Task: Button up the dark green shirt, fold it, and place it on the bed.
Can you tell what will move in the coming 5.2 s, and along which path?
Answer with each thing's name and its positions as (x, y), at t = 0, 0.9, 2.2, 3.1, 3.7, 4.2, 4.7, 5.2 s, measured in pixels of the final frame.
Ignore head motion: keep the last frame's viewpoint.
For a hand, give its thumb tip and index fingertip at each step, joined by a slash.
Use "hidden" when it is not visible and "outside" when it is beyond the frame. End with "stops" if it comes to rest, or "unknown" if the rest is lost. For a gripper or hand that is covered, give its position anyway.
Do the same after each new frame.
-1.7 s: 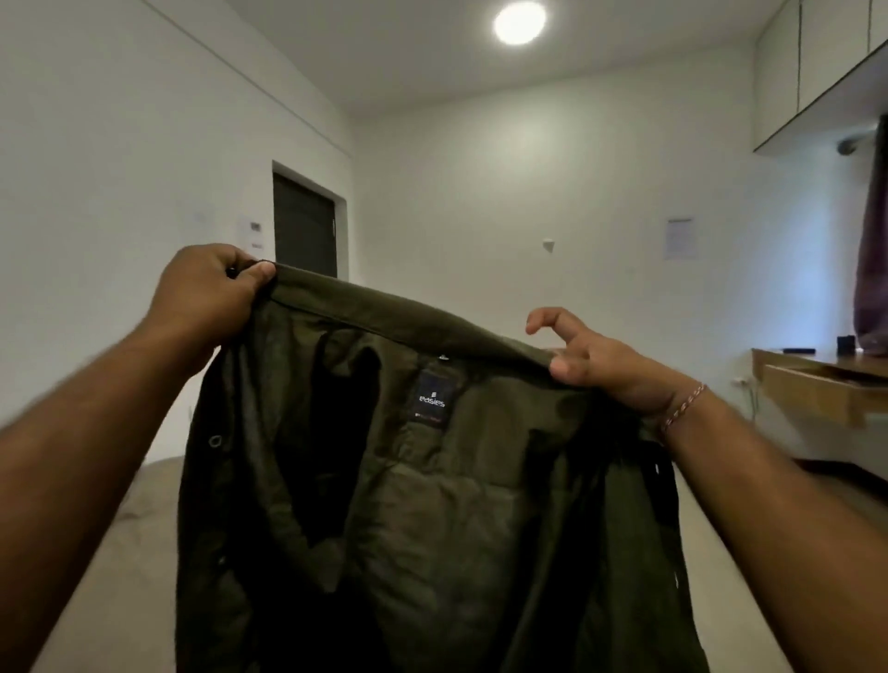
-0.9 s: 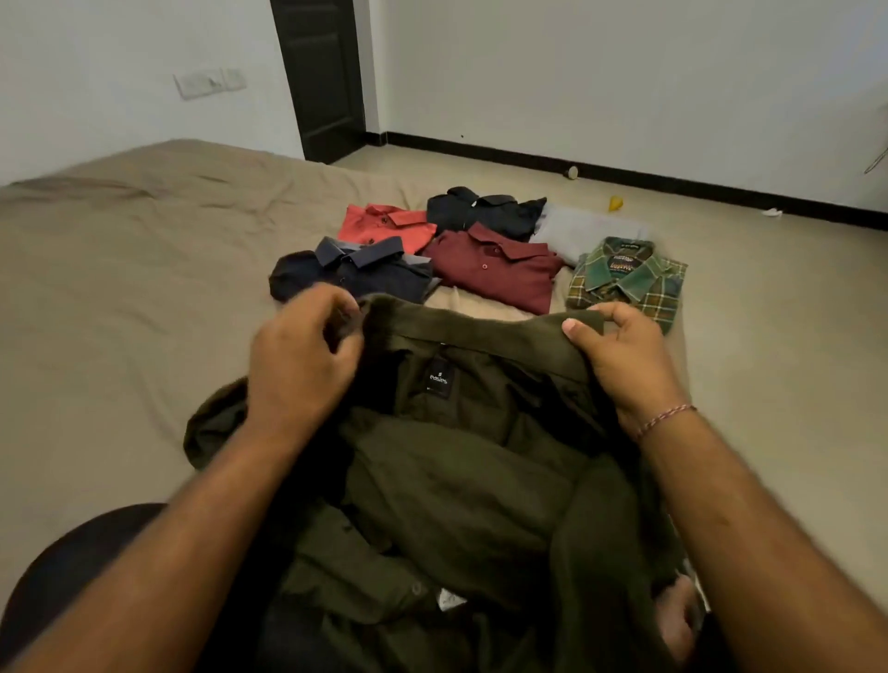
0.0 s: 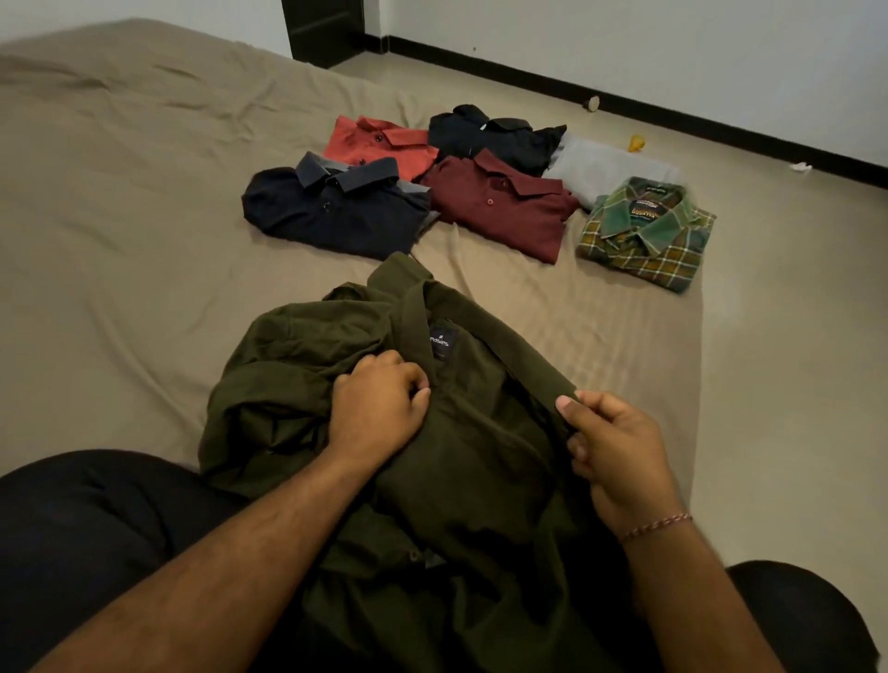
dark green shirt: (451, 472) (452, 481) (452, 488) (457, 493) (454, 490) (459, 492) (458, 491) (465, 496)
left hand: (430, 383)/(425, 386) (466, 402)/(462, 409) (451, 400)/(455, 404) (460, 402)/(458, 410) (455, 404)/(460, 412) (458, 404)/(469, 415) (434, 391)/(438, 372) (463, 411)/(465, 377)
right hand: (559, 405)/(563, 405) (477, 418)/(481, 405) (465, 419)/(478, 393) (474, 408)/(477, 406) (472, 413)/(474, 403) (465, 415)/(481, 435) (479, 413)/(496, 433) (480, 402)/(487, 411)

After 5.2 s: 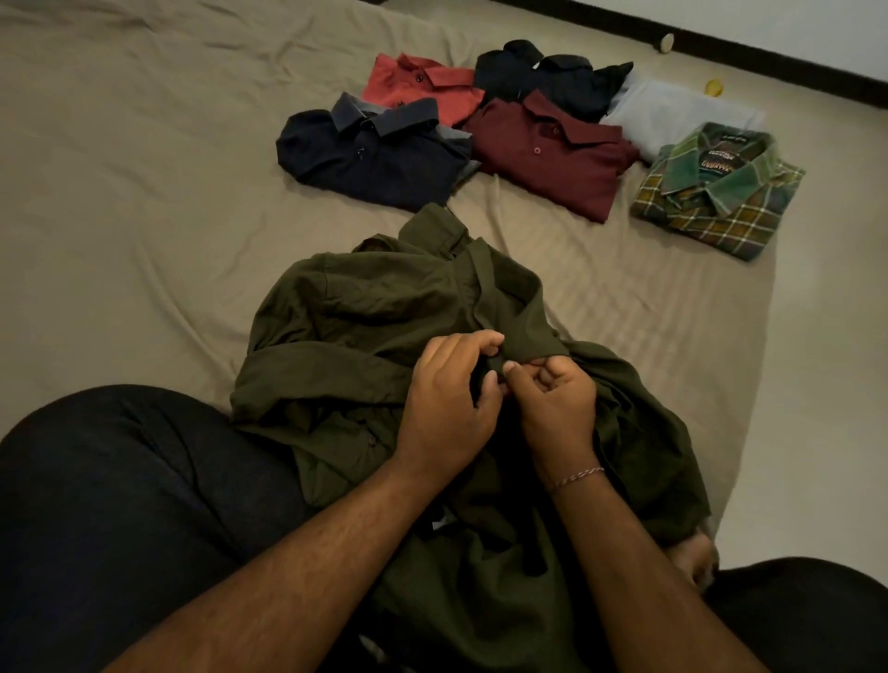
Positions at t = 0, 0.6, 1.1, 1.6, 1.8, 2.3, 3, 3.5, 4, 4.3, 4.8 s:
dark green shirt: (486, 462) (486, 457) (484, 461) (483, 459) (482, 459) (486, 457) (489, 449) (494, 443) (483, 446) stops
left hand: (489, 375)/(494, 339) (519, 382)/(499, 334) (518, 400)/(525, 343) (498, 382)/(507, 358) (501, 380)/(502, 375) (505, 387)/(506, 370) (492, 380)/(505, 377) (516, 372)/(499, 364) (513, 344)/(509, 368) (486, 352)/(479, 341) (508, 364)/(513, 343)
right hand: (509, 368)/(515, 377) (531, 369)/(528, 374) (532, 375)/(517, 369) (514, 375)/(507, 384) (527, 372)/(516, 367) (523, 380)/(509, 363) (518, 381)/(515, 379) (529, 361)/(537, 356) (521, 374)/(518, 373) (530, 368)/(540, 372) (556, 366)/(572, 365)

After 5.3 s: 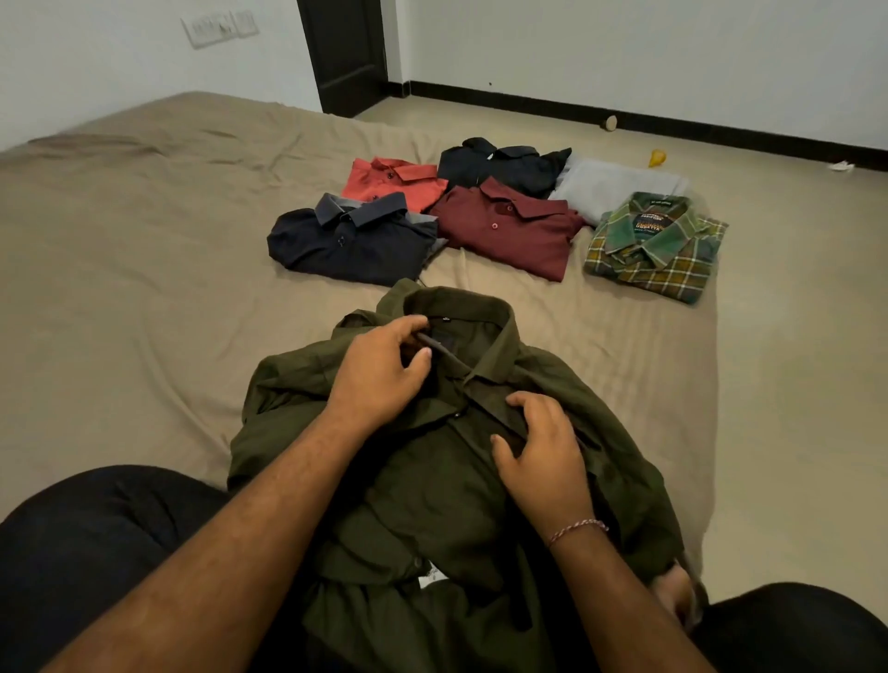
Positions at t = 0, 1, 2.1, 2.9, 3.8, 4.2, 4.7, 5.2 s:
dark green shirt: (451, 486) (459, 476) (460, 473) (457, 488) (456, 504) (451, 487) stops
left hand: (429, 349)/(425, 310) (451, 420)/(449, 419) (465, 416)/(463, 427) (466, 425)/(465, 427) (468, 441)/(458, 455) (458, 427)/(456, 444) (462, 425)/(461, 430) (399, 395)/(411, 378)
right hand: (494, 435)/(507, 402) (507, 436)/(514, 441) (486, 431)/(486, 424) (479, 439)/(482, 432) (469, 447)/(475, 455) (469, 439)/(469, 440) (466, 446)/(481, 436) (513, 443)/(510, 442)

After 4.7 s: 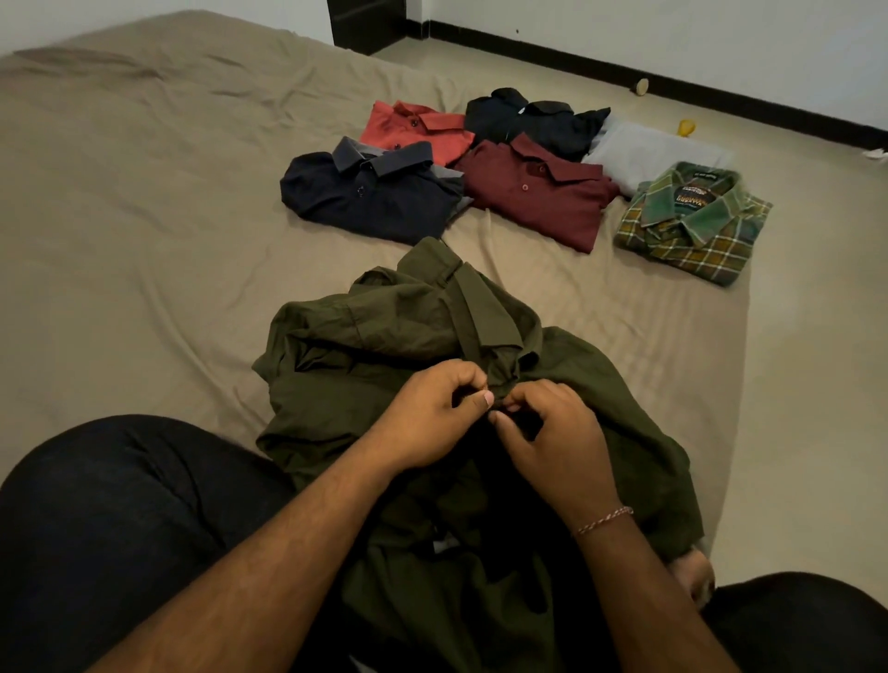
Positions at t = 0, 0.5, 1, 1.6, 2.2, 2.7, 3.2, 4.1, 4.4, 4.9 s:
dark green shirt: (475, 458) (472, 462) (473, 457) (480, 395) (484, 460) (494, 458) (495, 459) (495, 464) (489, 466) (481, 471)
left hand: (489, 396)/(488, 401) (425, 361)/(437, 344) (410, 373)/(418, 375) (463, 322)/(462, 339) (487, 405)/(483, 416) (494, 408)/(489, 417) (495, 411)/(492, 414) (495, 411)/(493, 418) stops
right hand: (490, 418)/(506, 409) (538, 418)/(535, 416) (593, 378)/(588, 395) (564, 345)/(566, 348) (519, 424)/(511, 414) (512, 424)/(511, 412) (516, 421)/(521, 412) (522, 421)/(521, 404) (511, 425)/(516, 404) (497, 426)/(502, 408)

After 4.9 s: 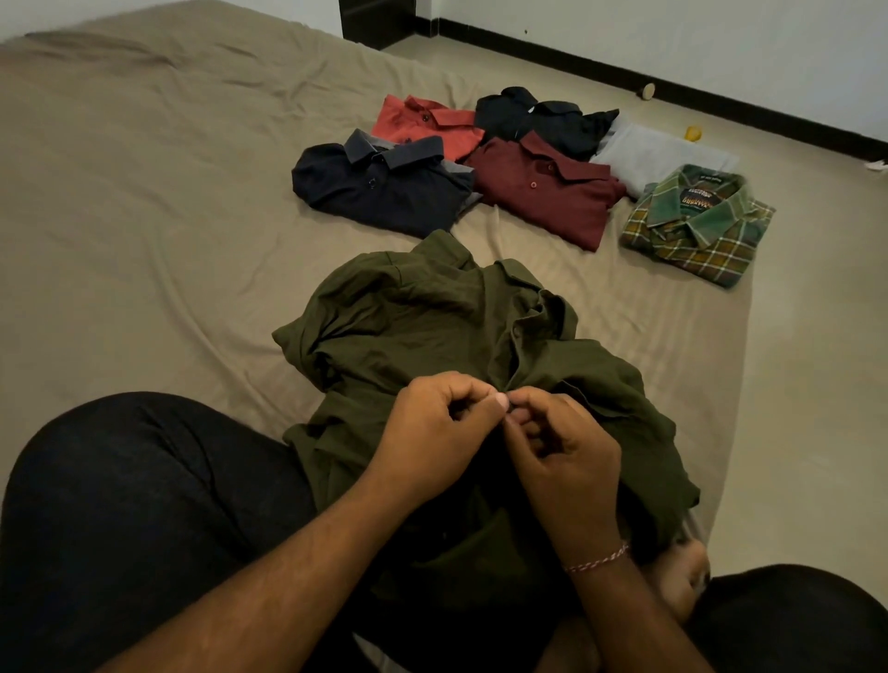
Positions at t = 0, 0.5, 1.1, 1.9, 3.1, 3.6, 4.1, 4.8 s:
dark green shirt: (490, 455) (488, 454) (482, 441) (476, 448) (462, 389) (486, 416) (483, 417) (481, 422)
left hand: (500, 399)/(505, 408) (489, 402)/(492, 414) (477, 357)/(483, 367) (457, 372)/(461, 386) (448, 293)/(453, 284) (485, 354)/(494, 347) (486, 359)/(489, 354) (481, 365)/(493, 374)
right hand: (506, 412)/(511, 395) (501, 415)/(503, 406) (525, 404)/(503, 415) (502, 430)/(504, 414) (541, 321)/(552, 280) (510, 367)/(539, 342) (506, 375)/(532, 348) (493, 383)/(535, 332)

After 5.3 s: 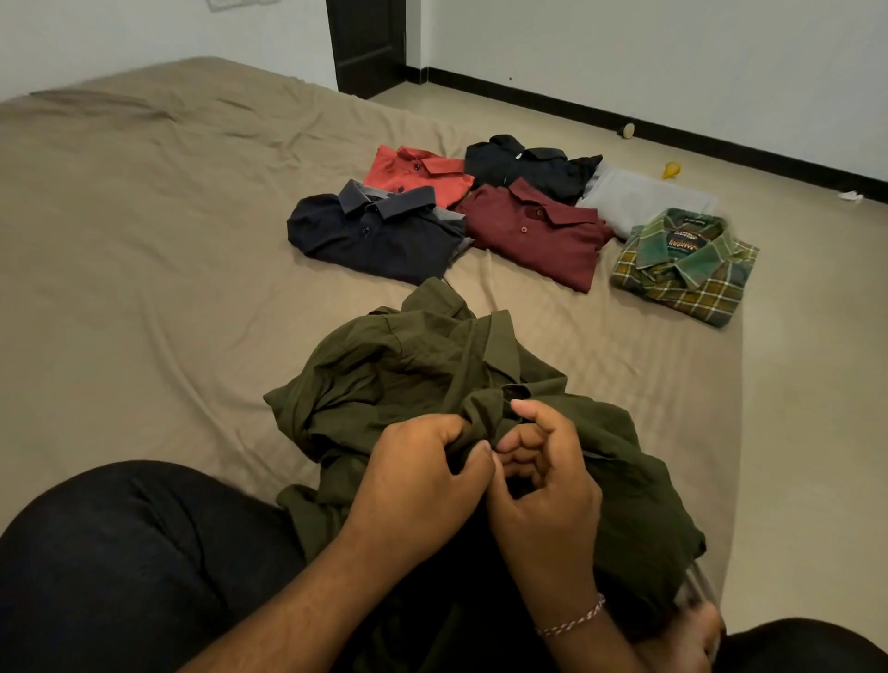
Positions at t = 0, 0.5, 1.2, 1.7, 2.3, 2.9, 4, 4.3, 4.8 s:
dark green shirt: (483, 500) (471, 503) (466, 498) (465, 506) (461, 513) (461, 473) (494, 473) (491, 488) (488, 486)
left hand: (481, 442)/(459, 477) (472, 446)/(443, 469) (476, 442)/(480, 451) (477, 442)/(481, 460) (466, 444)/(465, 463) (439, 370)/(463, 378) (488, 448)/(472, 415) (482, 433)/(465, 408) (478, 419)/(472, 411)
right hand: (481, 451)/(510, 404) (471, 461)/(499, 416) (478, 460)/(519, 406) (482, 456)/(510, 418) (485, 467)/(492, 451) (488, 461)/(483, 466) (556, 430)/(546, 438) (573, 448)/(572, 456) (559, 449)/(560, 461)

